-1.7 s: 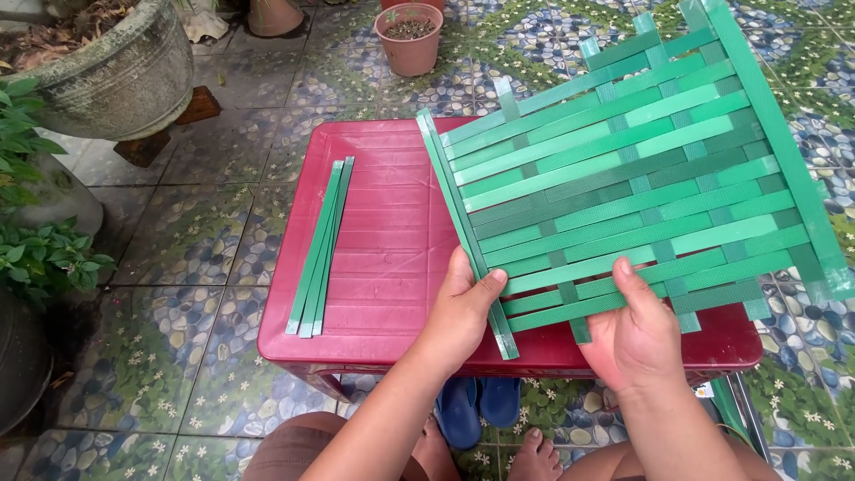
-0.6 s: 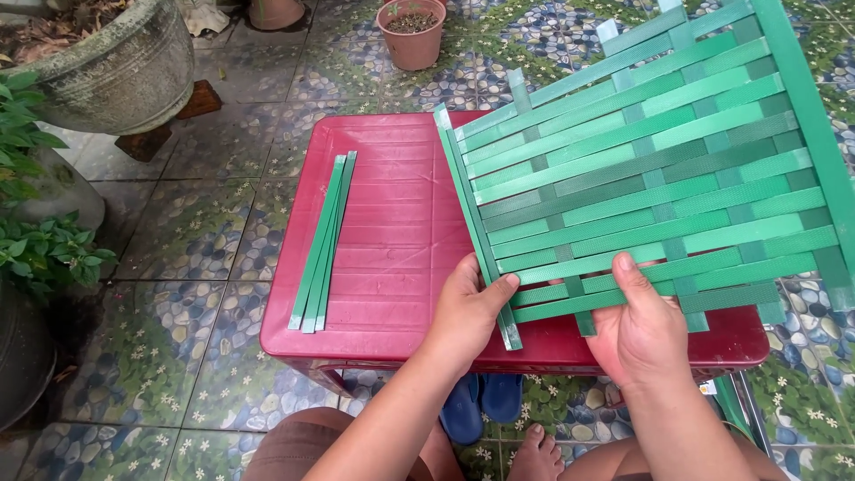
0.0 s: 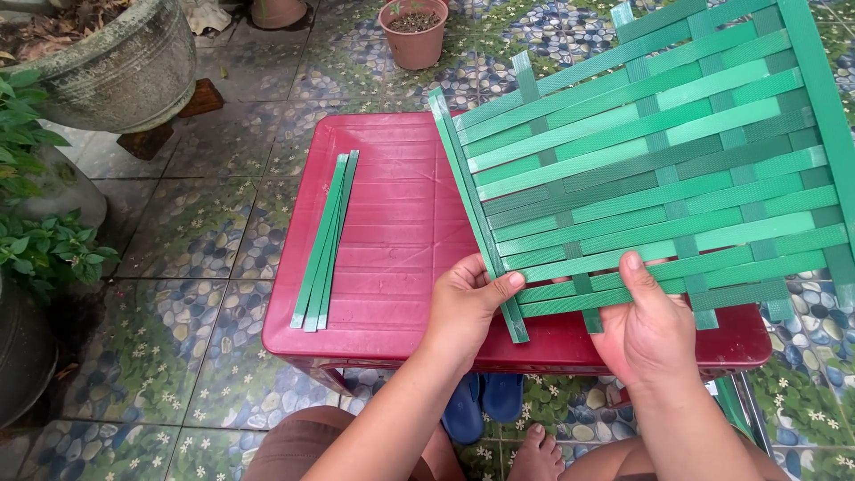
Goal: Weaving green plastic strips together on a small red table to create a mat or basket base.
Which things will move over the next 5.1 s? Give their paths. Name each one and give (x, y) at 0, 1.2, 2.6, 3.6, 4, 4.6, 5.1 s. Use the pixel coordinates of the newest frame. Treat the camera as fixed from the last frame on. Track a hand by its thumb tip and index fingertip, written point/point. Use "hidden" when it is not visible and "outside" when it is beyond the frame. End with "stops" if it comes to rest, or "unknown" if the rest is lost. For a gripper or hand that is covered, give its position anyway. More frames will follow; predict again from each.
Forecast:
green woven plastic strip mat: (648, 163) (651, 168) (590, 232) (584, 232) (586, 233) (586, 232) (575, 233)
left hand: (523, 273)/(514, 260) (514, 273)/(517, 254) (487, 268)/(493, 270) (486, 262)/(487, 271) (485, 264)/(487, 270) (489, 261)/(491, 270) (492, 253)/(493, 256)
right hand: (627, 266)/(617, 255) (616, 266)/(614, 249) (577, 290)/(580, 285) (568, 271)/(566, 280) (572, 269)/(569, 281) (566, 269)/(564, 281) (575, 260)/(570, 272)

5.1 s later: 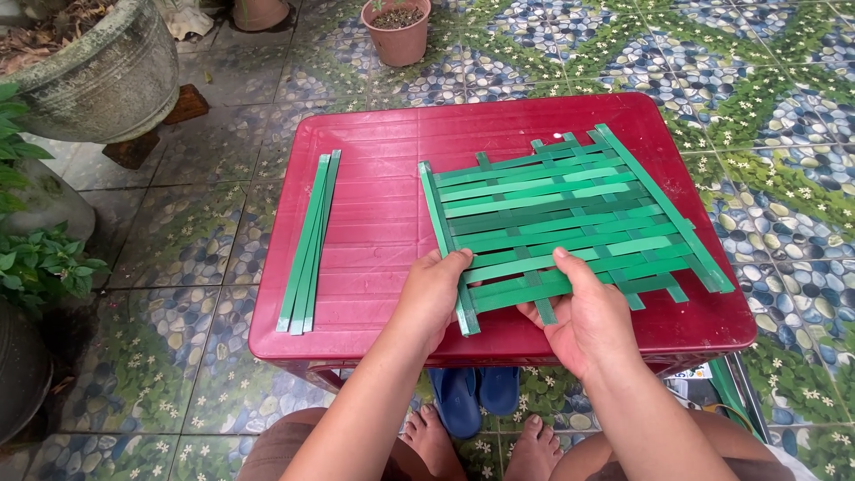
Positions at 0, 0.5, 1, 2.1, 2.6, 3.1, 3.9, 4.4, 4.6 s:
left hand: (474, 247)/(476, 250) (472, 254)/(476, 256) (474, 250)/(479, 253) (474, 248)/(478, 254) (469, 247)/(475, 254) (472, 245)/(479, 251) (477, 269)/(480, 259) (470, 254)/(475, 257) (468, 254)/(476, 254)

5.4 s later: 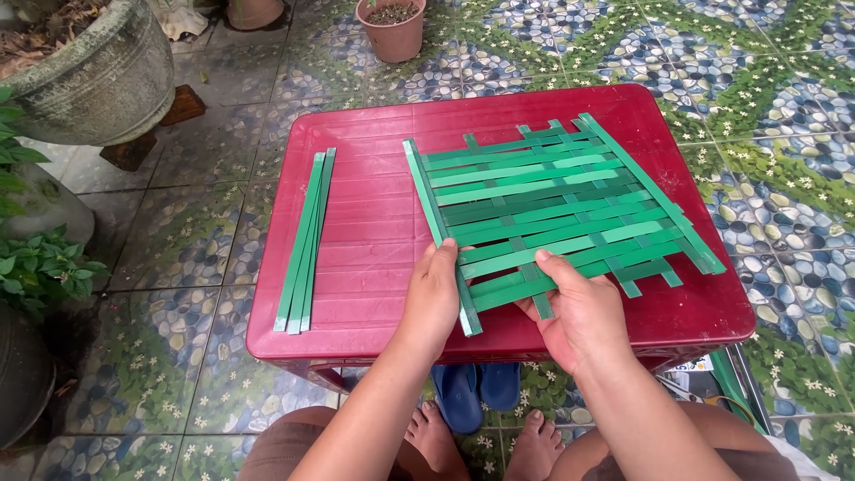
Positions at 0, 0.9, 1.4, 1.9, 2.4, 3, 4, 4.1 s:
left hand: (449, 239)/(472, 247) (481, 277)/(475, 276) (468, 282)/(468, 285) (467, 277)/(472, 272) (459, 259)/(467, 269) (477, 267)/(474, 279) (476, 264)/(474, 272) (480, 264)/(477, 271)
right hand: (544, 259)/(549, 258) (546, 257)/(555, 255) (544, 259)/(547, 257) (542, 255)/(542, 257) (539, 261)/(540, 258) (534, 263)/(526, 263) (515, 278)/(513, 262) (513, 279)/(512, 262)

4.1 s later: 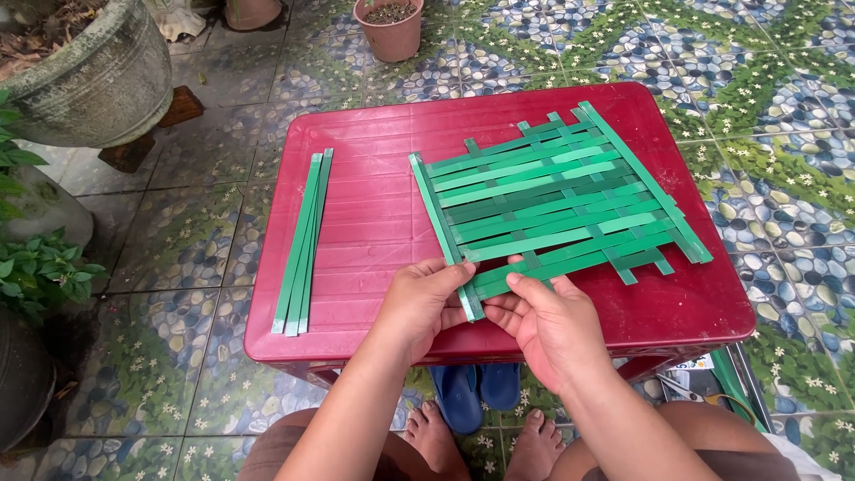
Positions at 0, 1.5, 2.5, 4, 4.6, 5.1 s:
green woven plastic strip mat: (545, 200) (547, 199) (538, 209) (566, 116) (531, 111) (527, 113)
left hand: (478, 263)/(475, 270) (472, 269)/(472, 271) (439, 244)/(455, 242) (417, 227)/(422, 213) (414, 228)/(418, 211) (412, 229)/(411, 226)
right hand: (511, 278)/(510, 261) (519, 275)/(520, 271) (508, 281)/(526, 295) (562, 268)/(563, 251) (523, 305)/(535, 251) (491, 282)/(499, 261)

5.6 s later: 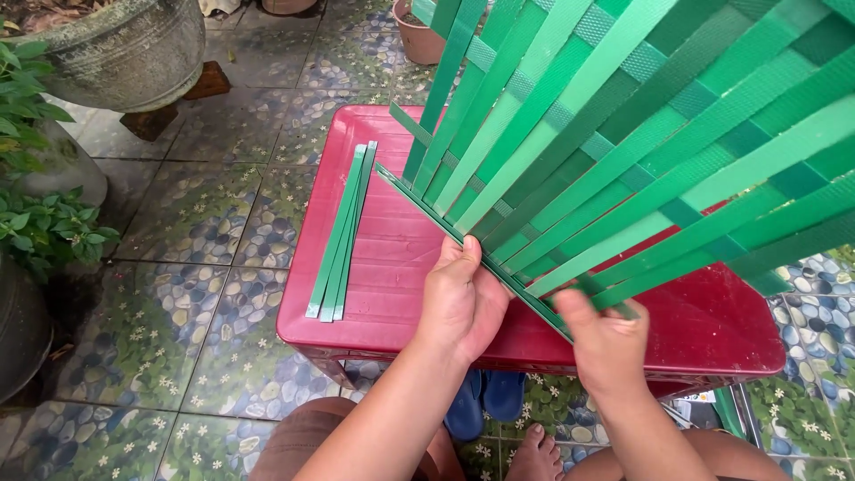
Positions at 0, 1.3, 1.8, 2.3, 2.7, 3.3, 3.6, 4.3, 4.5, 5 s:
green woven plastic strip mat: (608, 127) (602, 127) (590, 128) (579, 126) (583, 126) (595, 127) stops
left hand: (476, 232)/(482, 210) (474, 233)/(477, 224) (468, 229)/(468, 220) (463, 229)/(460, 218) (467, 231)/(463, 227) (469, 231)/(471, 226) stops
right hand: (562, 293)/(565, 286) (552, 304)/(554, 277) (551, 316)/(544, 284) (559, 307)/(591, 280) (593, 315)/(565, 259) (539, 311)/(542, 275) (535, 297)/(536, 289) (549, 305)/(550, 276) (545, 303)/(544, 278) (555, 297)/(550, 272)

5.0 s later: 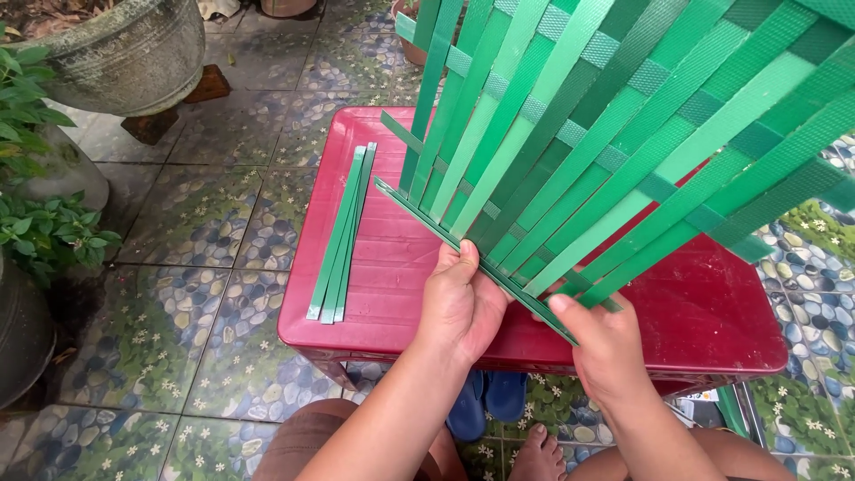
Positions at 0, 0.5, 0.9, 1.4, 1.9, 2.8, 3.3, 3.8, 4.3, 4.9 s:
green woven plastic strip mat: (597, 131) (596, 119) (614, 110) (622, 122) (611, 127) (595, 124) (595, 127) (573, 123) (564, 127) (540, 127)
left hand: (474, 237)/(472, 223) (466, 232)/(469, 215) (463, 234)/(471, 214) (475, 233)/(479, 217) (472, 233)/(477, 217) (460, 228)/(467, 216) (460, 228)/(465, 213) (450, 226)/(455, 215) (449, 228)/(454, 217) (439, 225)/(445, 212)
right hand: (555, 298)/(550, 273) (602, 258)/(612, 245) (578, 237)/(602, 216) (601, 225)/(656, 293) (574, 249)/(603, 269) (530, 279)/(540, 277) (521, 288)/(525, 267) (557, 294)/(553, 275) (543, 280)/(541, 275) (561, 295)/(557, 277)

